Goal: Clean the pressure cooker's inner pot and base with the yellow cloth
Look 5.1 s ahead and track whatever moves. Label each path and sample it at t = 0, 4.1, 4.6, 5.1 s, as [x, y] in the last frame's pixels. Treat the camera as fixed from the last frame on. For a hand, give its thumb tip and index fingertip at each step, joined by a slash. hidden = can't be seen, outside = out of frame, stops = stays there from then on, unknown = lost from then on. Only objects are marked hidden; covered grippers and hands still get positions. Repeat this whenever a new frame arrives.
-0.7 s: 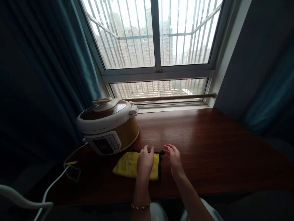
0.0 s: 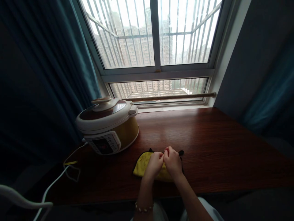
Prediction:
yellow cloth with dark trim: [157, 167] [166, 169] stops
pressure cooker base: [113, 136] [136, 131] [144, 130] [154, 129]
round pressure cooker lid: [105, 113] [131, 109] [142, 105] [152, 106]
left hand: [164, 156]/[165, 160] [114, 113]/[115, 112] unknown
right hand: [167, 151]/[165, 152] [156, 102]/[156, 104] [166, 108]/[167, 111] [174, 99]/[173, 103]

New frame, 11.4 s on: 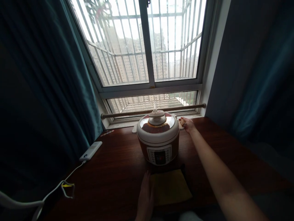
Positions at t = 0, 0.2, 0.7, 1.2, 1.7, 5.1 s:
round pressure cooker lid: [158, 126] [158, 126] [158, 126] [158, 125] [158, 126] [97, 188]
left hand: [150, 184]/[149, 172] [145, 144]/[143, 135] [165, 113]/[158, 113] [164, 115]/[159, 113] [165, 116]/[160, 113] unknown
right hand: [182, 117]/[181, 118] [182, 117]/[181, 118] [182, 117]/[181, 118] [182, 116]/[181, 118] [183, 115]/[181, 117] [122, 184]/[120, 181]

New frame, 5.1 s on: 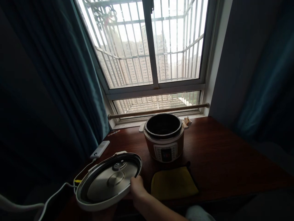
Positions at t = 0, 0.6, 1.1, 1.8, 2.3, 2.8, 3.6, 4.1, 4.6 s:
yellow cloth with dark trim: [174, 184] [174, 184] [174, 184] [174, 184] [173, 183] [184, 170] [185, 120] [184, 116] hidden
round pressure cooker lid: [110, 180] [111, 177] [114, 177] [116, 166] [115, 166] [118, 164] stops
right hand: [131, 178]/[130, 176] [133, 171]/[132, 169] [134, 168]/[135, 169] [140, 158]/[135, 165] [161, 192]/[163, 177] [189, 167]/[183, 169] [185, 121]/[185, 116] [185, 117]/[185, 113] unknown

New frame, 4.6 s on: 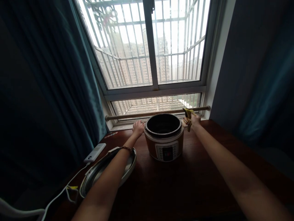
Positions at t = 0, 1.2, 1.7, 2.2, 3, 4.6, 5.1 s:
yellow cloth with dark trim: hidden [179, 118] hidden hidden [199, 174] [172, 136] [169, 128]
pressure cooker base: [165, 144] [166, 146] [166, 146] [166, 146] [166, 146] [162, 136] [164, 133]
dark inner pot: [164, 125] [164, 124] [162, 116] [164, 126] [176, 197] [175, 193] [175, 193]
left hand: [143, 122]/[142, 122] [148, 123]/[147, 124] [145, 112]/[141, 116] [133, 114]/[131, 119] [148, 193]/[142, 205] unknown

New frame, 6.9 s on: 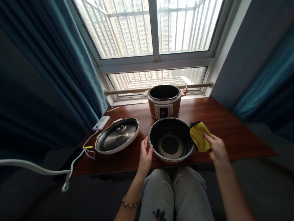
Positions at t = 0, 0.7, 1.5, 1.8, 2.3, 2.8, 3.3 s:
yellow cloth with dark trim: [201, 136] [188, 144] [191, 145] [191, 145] [187, 142] [219, 138] [188, 143]
left hand: [151, 146]/[146, 138] [164, 163]/[163, 150] [164, 163]/[164, 151] [164, 163]/[164, 151] [165, 164]/[166, 152] [165, 162]/[168, 155] [165, 163]/[168, 155]
right hand: [204, 134]/[203, 132] [190, 147]/[190, 138] unknown

